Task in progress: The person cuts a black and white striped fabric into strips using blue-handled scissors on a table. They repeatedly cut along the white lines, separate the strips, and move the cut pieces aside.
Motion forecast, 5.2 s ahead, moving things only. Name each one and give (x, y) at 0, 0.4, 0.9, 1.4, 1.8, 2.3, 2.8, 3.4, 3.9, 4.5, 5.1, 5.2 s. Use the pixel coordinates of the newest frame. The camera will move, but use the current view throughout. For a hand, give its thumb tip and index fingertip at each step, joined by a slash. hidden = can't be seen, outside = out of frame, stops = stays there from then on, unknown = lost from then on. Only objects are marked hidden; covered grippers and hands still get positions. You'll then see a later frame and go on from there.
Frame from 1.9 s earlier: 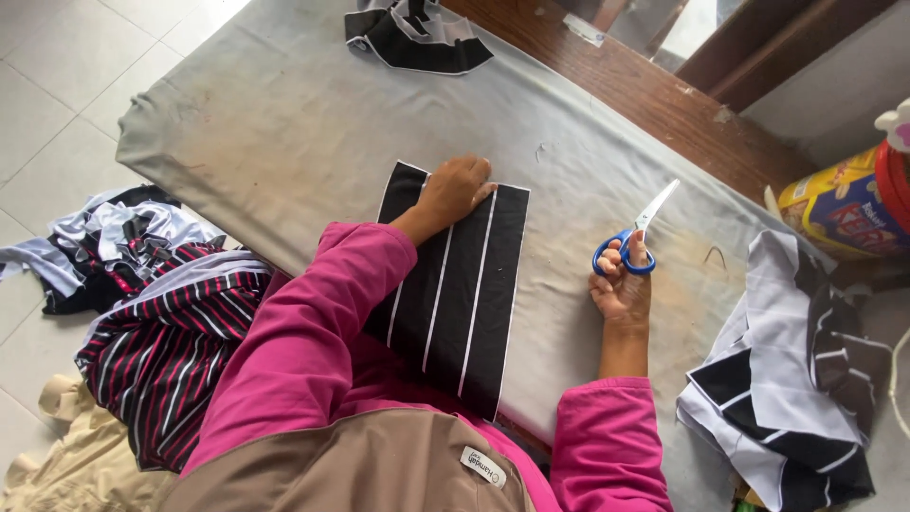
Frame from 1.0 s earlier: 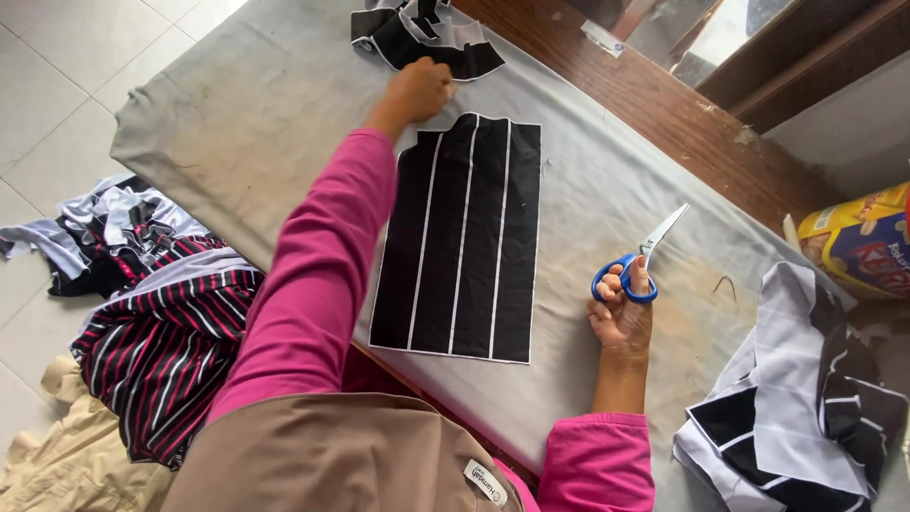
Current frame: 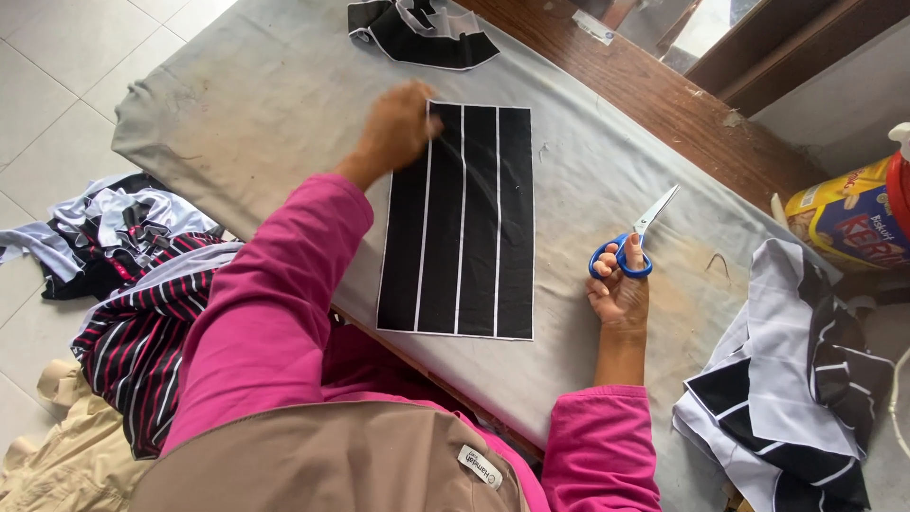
blue-handled scissors: (633, 236) (631, 239) (631, 235) (631, 238) (629, 241) (629, 238) (523, 398) (494, 412) (492, 401) (491, 401) (491, 386) (490, 379)
left hand: (438, 123)/(433, 95) (467, 121)/(469, 115) (493, 105)/(495, 111) (474, 174)/(473, 139) (500, 191)/(488, 149) (518, 303)/(528, 268) (465, 286)/(466, 247) (454, 278)/(457, 242) (454, 277)/(457, 243) (456, 294)/(461, 258) stops
right hand: (637, 234)/(615, 248) (635, 236)/(614, 249) (629, 233)/(611, 248) (633, 234)/(607, 246) (631, 235)/(606, 247) (633, 238)/(604, 246) (525, 426)/(510, 439) (494, 451)/(474, 461) (485, 430)/(481, 447) (482, 422)/(480, 445) (480, 401)/(482, 426) (482, 392)/(481, 418)

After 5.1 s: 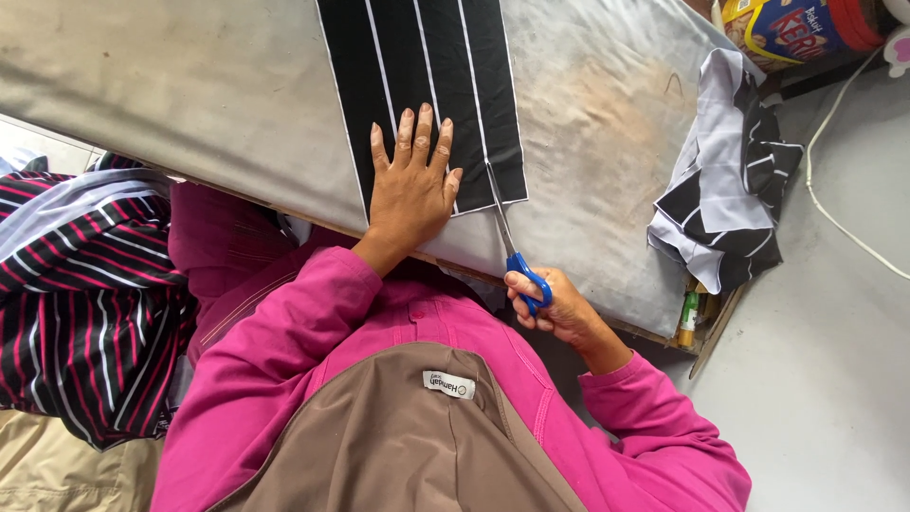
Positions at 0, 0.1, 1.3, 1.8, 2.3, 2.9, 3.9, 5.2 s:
blue-handled scissors: (512, 253) (511, 247) (498, 196) (495, 181) (491, 163) (487, 145) (483, 106) (474, 38)
left hand: (460, 167)/(451, 121) (459, 167)/(450, 121) (471, 179)/(449, 121) stops
right hand: (507, 271)/(510, 292) (509, 261)/(508, 286) (496, 212)/(491, 245) (491, 192)/(487, 227) (486, 171)/(481, 208) (477, 160)/(482, 191) (469, 117)/(476, 150) (462, 45)/(463, 95)

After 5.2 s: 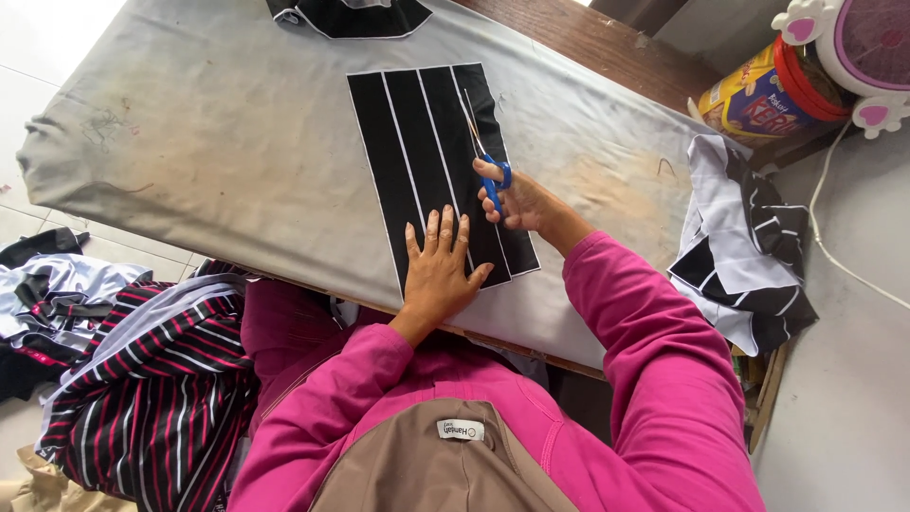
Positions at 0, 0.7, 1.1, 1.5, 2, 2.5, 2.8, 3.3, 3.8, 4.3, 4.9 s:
blue-handled scissors: (482, 154) (476, 136) (476, 127) (472, 119) (530, 109) (589, 131) (588, 132) (591, 130) (597, 128) (638, 134) (650, 192)
black fabric panel with white stripes: (441, 171) (441, 171) (441, 171) (441, 171) (441, 171) (441, 171) (441, 171) (441, 171) (430, 182) (521, 152) (515, 161)
narrow black fabric strip: hidden hidden hidden hidden (496, 167) (497, 167) (465, 118) outside stops
left hand: (491, 263)/(467, 218) (492, 263)/(467, 218) (491, 263)/(466, 217) (493, 263)/(466, 218) (493, 265)/(468, 219) (497, 177)/(489, 152) (430, 73)/(431, 62) (384, 62)/(391, 63) (409, 85)/(413, 72) (553, 82)/(557, 48) (434, 220)/(433, 199)
right hand: (473, 160)/(479, 195) (466, 142)/(476, 174) (464, 132)/(473, 165) (459, 126)/(471, 154) (539, 105)/(501, 137) (615, 134)/(571, 147) (613, 129)/(569, 144) (616, 128)/(576, 145) (624, 126)/(581, 143) (658, 127)/(617, 133) (624, 193)/(617, 203)

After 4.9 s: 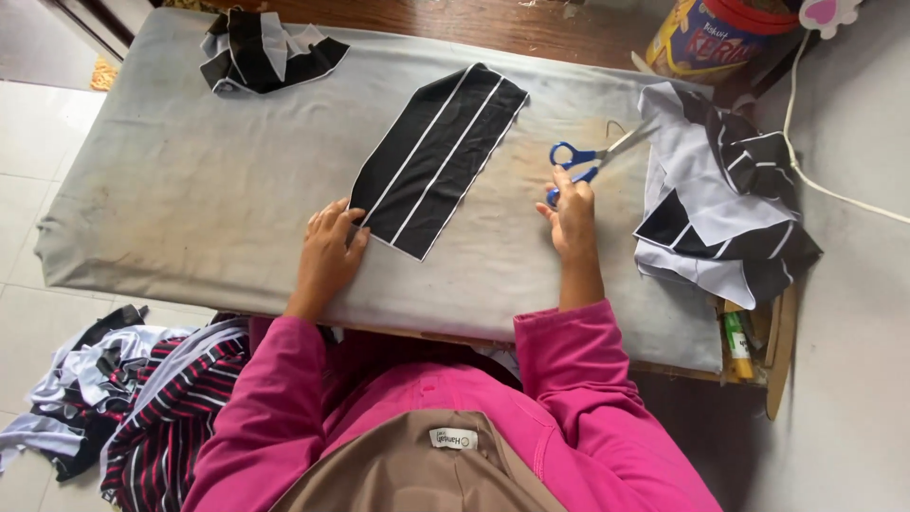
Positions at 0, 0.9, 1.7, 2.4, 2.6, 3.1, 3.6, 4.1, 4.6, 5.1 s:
blue-handled scissors: (594, 158) (609, 193) stops
black fabric panel with white stripes: (438, 159) (437, 155) (437, 155) (437, 155) (437, 155) (437, 155) (437, 155) (470, 162) (450, 120) (454, 134)
left hand: (368, 232)/(362, 212) (382, 131)/(379, 111) (385, 112)/(387, 103) (391, 119)/(392, 108) (394, 119)/(395, 107) (388, 120)/(390, 110) (378, 107)/(383, 102) (378, 103)/(382, 101) (390, 112)/(389, 106) (378, 196)/(381, 192)
right hand: (557, 165)/(562, 177) (557, 286)/(579, 261) (560, 271)/(571, 247) (567, 281)/(575, 254) (568, 275)/(575, 250) (570, 276)/(578, 255) (525, 162)/(524, 175) (559, 88)/(563, 87) (433, 224)/(441, 211) (438, 228)/(439, 231)

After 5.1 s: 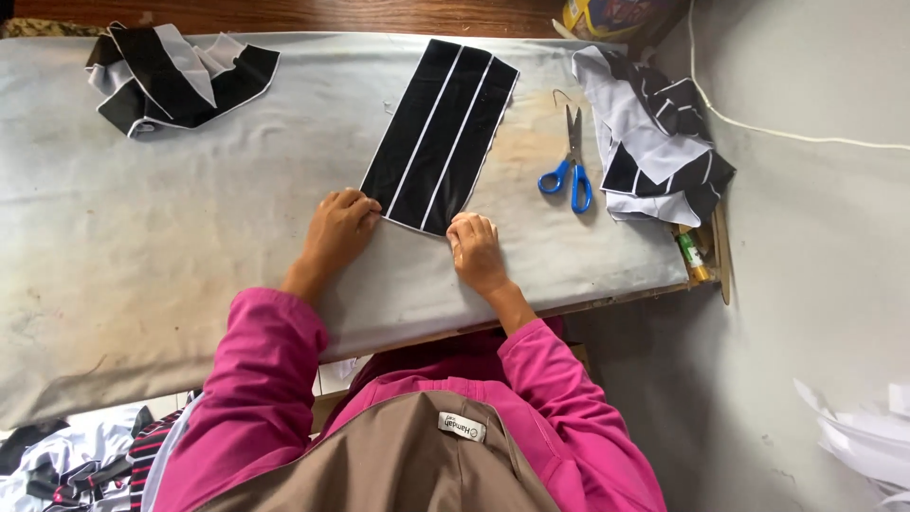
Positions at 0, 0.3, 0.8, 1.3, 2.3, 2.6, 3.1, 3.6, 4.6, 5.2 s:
blue-handled scissors: (573, 159) (573, 159) (573, 159) (573, 159) (573, 159) (573, 159) (572, 162) (591, 257) (513, 327) (516, 330)
black fabric panel with white stripes: (441, 138) (453, 156) (466, 180) (465, 174) stops
left hand: (376, 216)/(378, 210) (420, 243)/(418, 244) (460, 284)/(453, 284) (463, 287)/(463, 279) (461, 283)/(459, 279) (458, 252)/(450, 253) (454, 161)/(453, 132) (458, 158)/(449, 129) (457, 160)/(446, 137) (455, 160)/(446, 140)
right hand: (449, 232)/(450, 235) (491, 244)/(492, 245) (537, 249)/(537, 252) (517, 253)/(510, 244) (456, 209)/(485, 177) (468, 229)/(503, 200) (563, 184)/(573, 182) (585, 277)/(600, 280) (519, 340)/(505, 355) (524, 343)/(502, 356)

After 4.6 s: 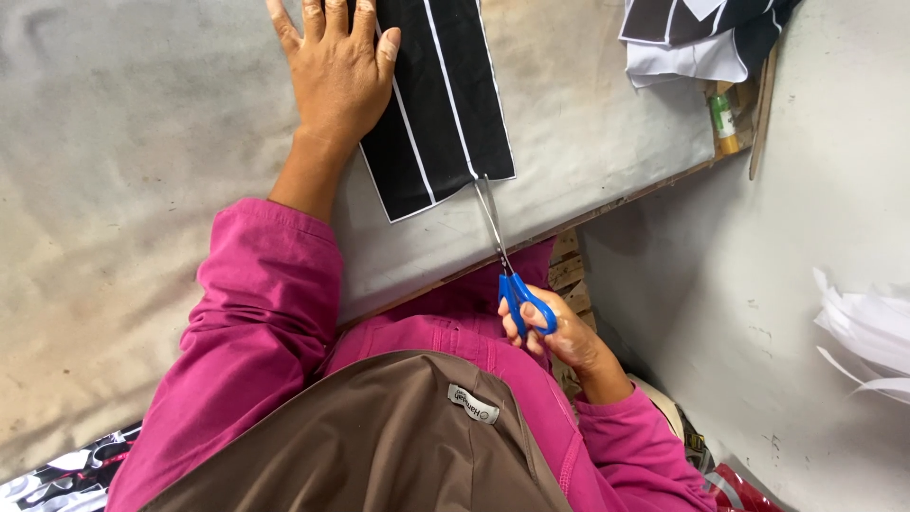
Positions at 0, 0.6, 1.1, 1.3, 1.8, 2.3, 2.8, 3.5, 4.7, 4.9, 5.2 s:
blue-handled scissors: (508, 270) (511, 272) (499, 255) (499, 255) (499, 257) (494, 245) (491, 234) (493, 226) (479, 178) (475, 163) (474, 155)
right hand: (521, 304)/(502, 311) (527, 308)/(498, 311) (505, 292)/(496, 295) (503, 291)/(496, 295) (497, 293)/(497, 302) (494, 277)/(493, 288) (489, 267)/(491, 279) (488, 259)/(496, 271) (474, 207)/(478, 221) (463, 194)/(483, 209) (466, 184)/(473, 202)

